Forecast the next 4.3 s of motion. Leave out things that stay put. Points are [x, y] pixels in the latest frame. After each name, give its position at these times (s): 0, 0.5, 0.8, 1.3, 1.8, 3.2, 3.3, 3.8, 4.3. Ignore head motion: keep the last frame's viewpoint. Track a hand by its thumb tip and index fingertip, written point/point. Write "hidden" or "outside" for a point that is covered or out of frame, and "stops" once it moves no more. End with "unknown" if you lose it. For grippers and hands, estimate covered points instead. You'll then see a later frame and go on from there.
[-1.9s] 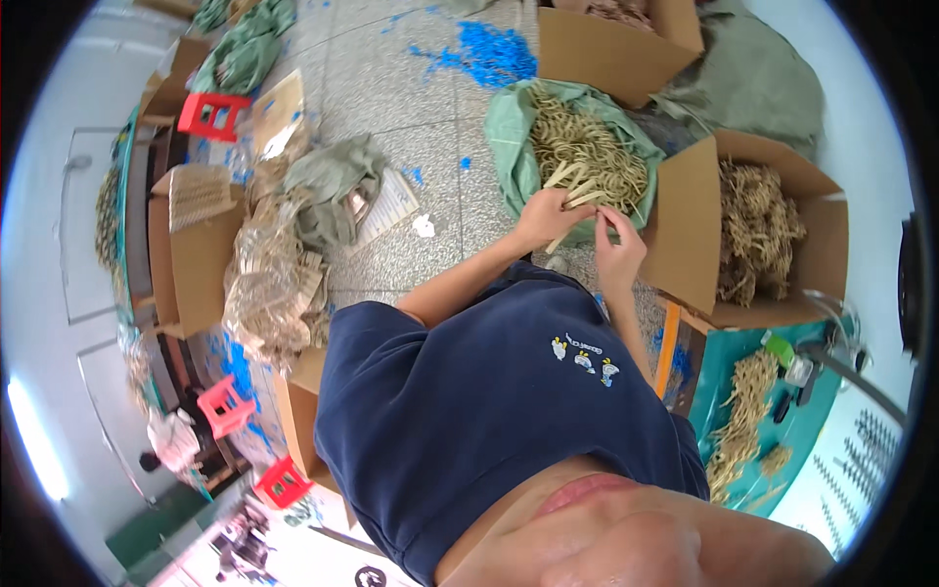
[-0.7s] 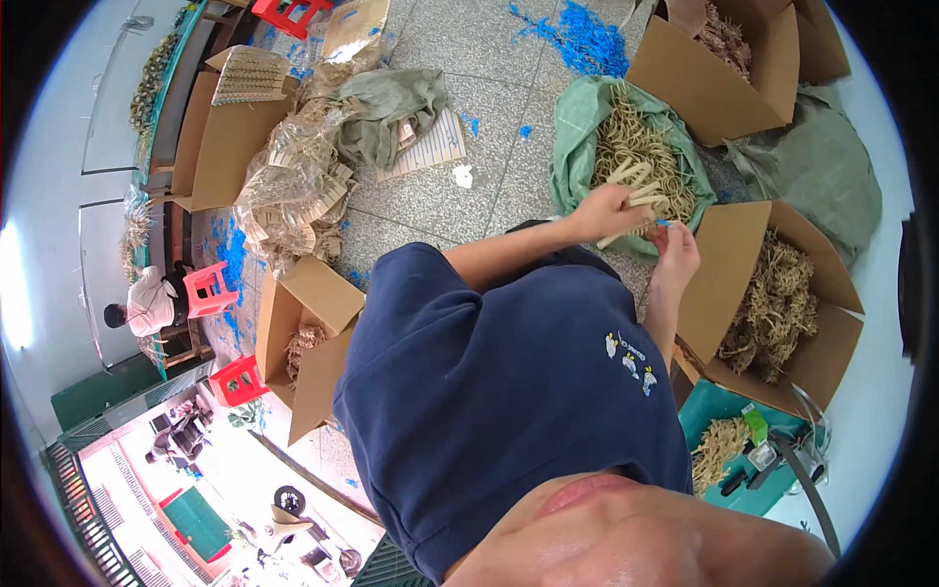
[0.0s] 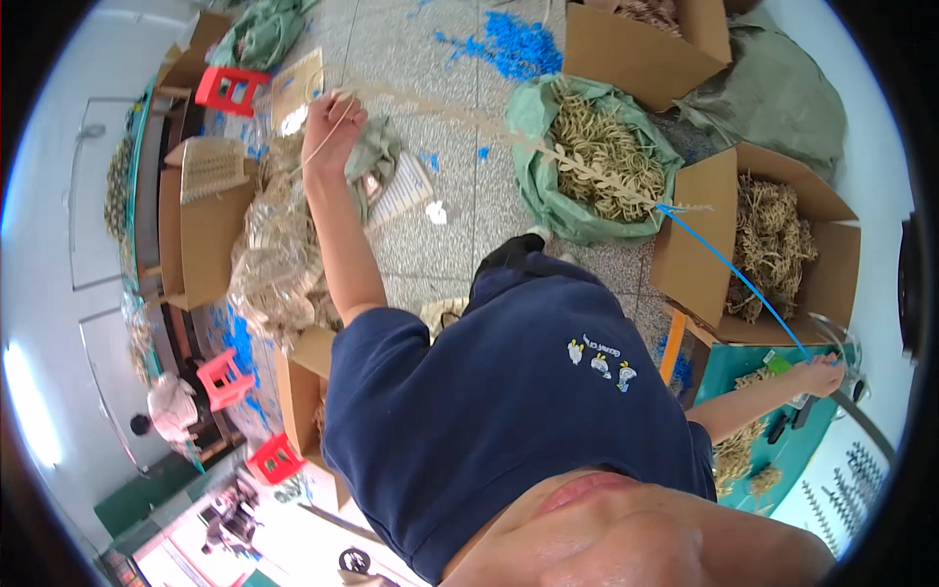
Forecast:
gold leaf garland with coiled stem: [425, 112] [612, 16] outside outside [779, 53] [727, 494] [728, 489] [682, 509] [674, 503]
blue protective film strip: [737, 271] [596, 208] [587, 206] hidden hidden hidden hidden hidden hidden
left hand: [336, 92]/[337, 105] outside outside unknown
right hand: [837, 355]/[828, 352] [597, 246]/[610, 230] [637, 275]/[641, 266] [669, 405]/[670, 392] [600, 470]/[597, 466] [662, 516]/[670, 514] [655, 531]/[662, 529] [669, 514]/[676, 517] [665, 515]/[671, 516]

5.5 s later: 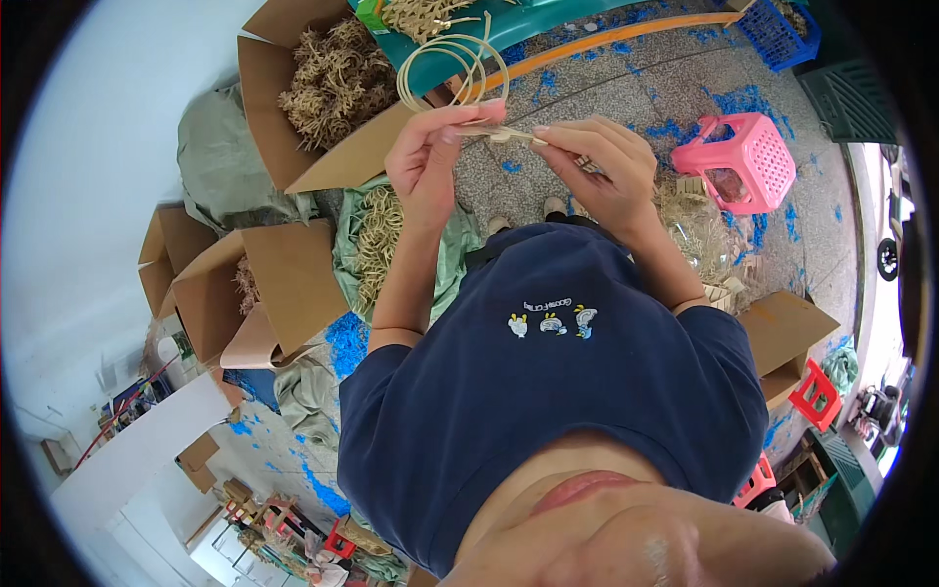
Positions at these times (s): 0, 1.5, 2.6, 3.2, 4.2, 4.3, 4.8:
gold leaf garland with coiled stem: [467, 100] [486, 110] [523, 181] [497, 145] [500, 169] stops
left hand: [449, 128]/[469, 108] [440, 111]/[449, 95] [509, 149]/[504, 140] [472, 130]/[479, 122] [446, 179]/[468, 163] stops
right hand: [539, 150]/[546, 134] [522, 120]/[524, 105] [528, 159]/[530, 160] [535, 104]/[528, 121] [538, 137]/[539, 132] [545, 140]/[545, 136] [533, 155]/[527, 141]

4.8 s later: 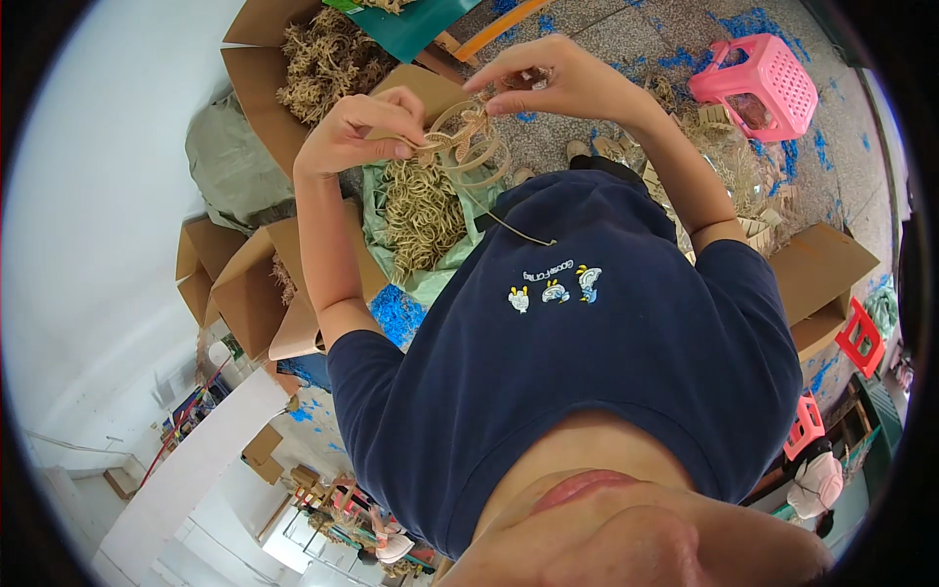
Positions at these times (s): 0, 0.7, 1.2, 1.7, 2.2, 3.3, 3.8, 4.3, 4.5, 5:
gold leaf garland with coiled stem: [464, 138] [476, 118] [480, 122] [482, 119] [478, 126] [490, 118] [490, 120] [488, 101] [499, 112] [486, 110]
left hand: [407, 162]/[422, 143] [451, 129]/[460, 123] [461, 131]/[470, 123] [451, 126]/[462, 117] [445, 147]/[461, 134] [463, 144]/[480, 130] [461, 152]/[479, 140] [479, 141]/[500, 118] [474, 138]/[491, 122] [470, 137]/[487, 133]
right hand: [496, 113]/[490, 99] [503, 104]/[500, 91] [496, 111]/[498, 93] [518, 90]/[525, 99] [519, 101]/[525, 96] [513, 117]/[521, 105] [513, 116]/[521, 106] [498, 121]/[503, 96] [507, 82]/[507, 78] [527, 100]/[534, 96]

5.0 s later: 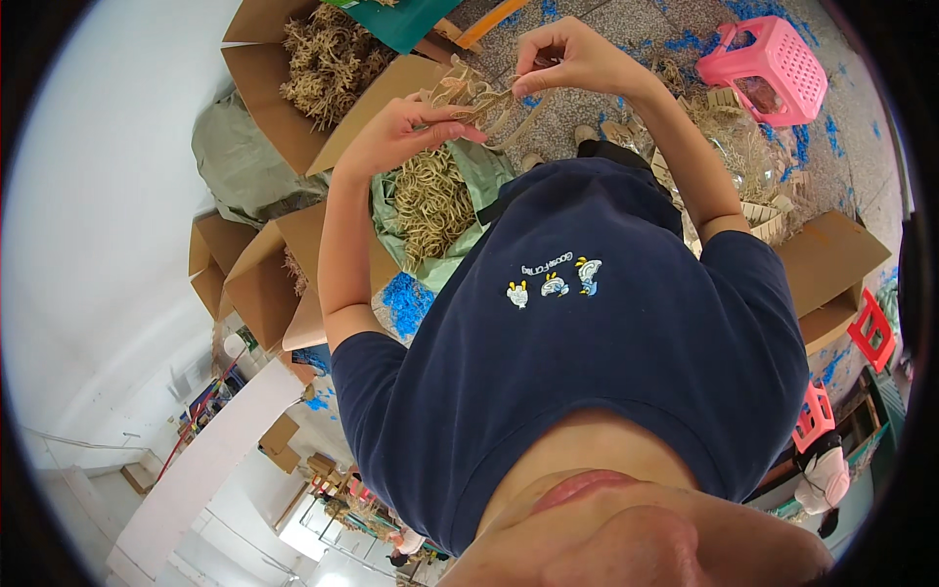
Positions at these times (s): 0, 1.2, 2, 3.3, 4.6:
gold leaf garland with coiled stem: [478, 103] [483, 113] [492, 83] [482, 103] [474, 105]
left hand: [463, 130]/[480, 126] [445, 124]/[464, 99] [484, 119]/[492, 102] [460, 148]/[468, 122] [470, 157]/[470, 134]
right hand: [519, 90]/[527, 85] [505, 110]/[513, 95] [524, 56]/[524, 70] [502, 88]/[476, 68] [504, 71]/[478, 79]

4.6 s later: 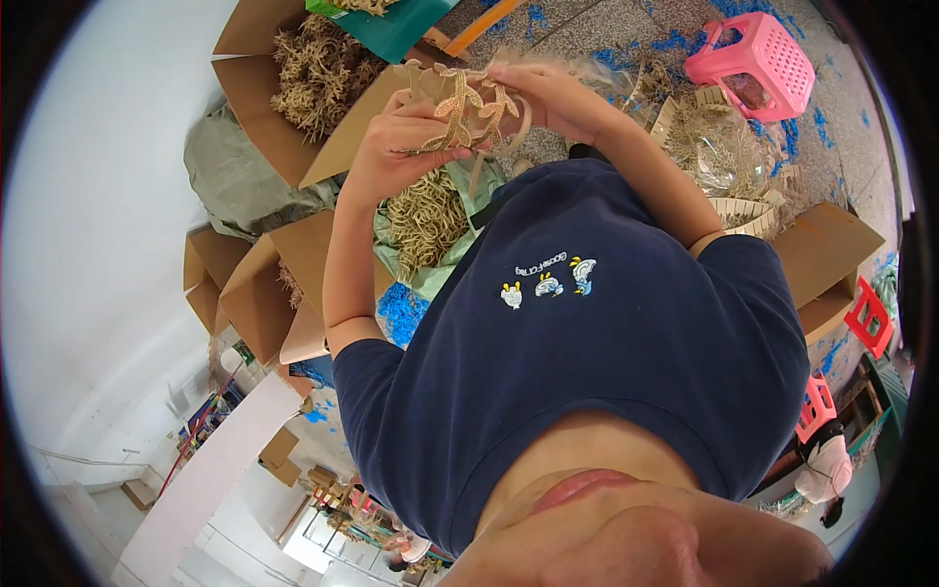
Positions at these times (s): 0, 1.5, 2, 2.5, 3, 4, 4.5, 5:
gold leaf garland with coiled stem: [464, 109] [458, 105] [462, 102] [457, 91] [459, 100] [454, 117] [447, 82] [448, 78]
left hand: [461, 160]/[461, 138] [467, 165]/[465, 145] [475, 151]/[473, 122] [461, 134]/[472, 119] [463, 161]/[467, 139] [455, 181]/[459, 153] [448, 137]/[452, 96] [454, 123]/[459, 101]
right hand: [493, 74]/[467, 83] [485, 66]/[463, 62] [487, 69]/[473, 62] [546, 10]/[523, 5] [522, 26]/[507, 29] [495, 70]/[471, 96] [479, 86]/[467, 59] [503, 38]/[483, 41]

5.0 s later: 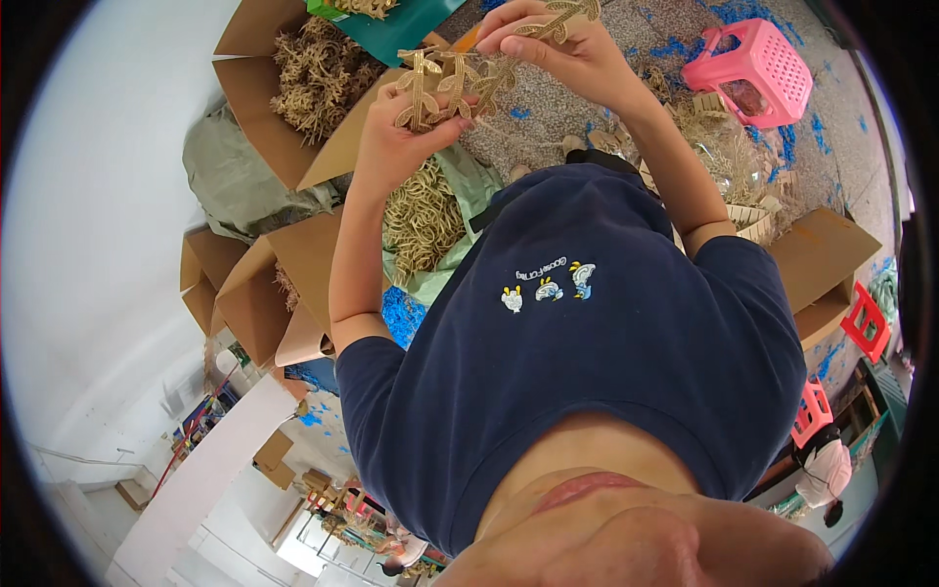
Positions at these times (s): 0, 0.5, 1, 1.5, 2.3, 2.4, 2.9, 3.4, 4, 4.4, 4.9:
right hand: [510, 44]/[490, 46] [507, 50]/[487, 49] [504, 56]/[471, 60] [502, 34]/[482, 29] [510, 35]/[495, 28] [509, 40]/[493, 33] [506, 71]/[502, 86] [491, 93]/[487, 90] [510, 52]/[495, 34] [502, 51]/[489, 47] [498, 64]/[485, 64]

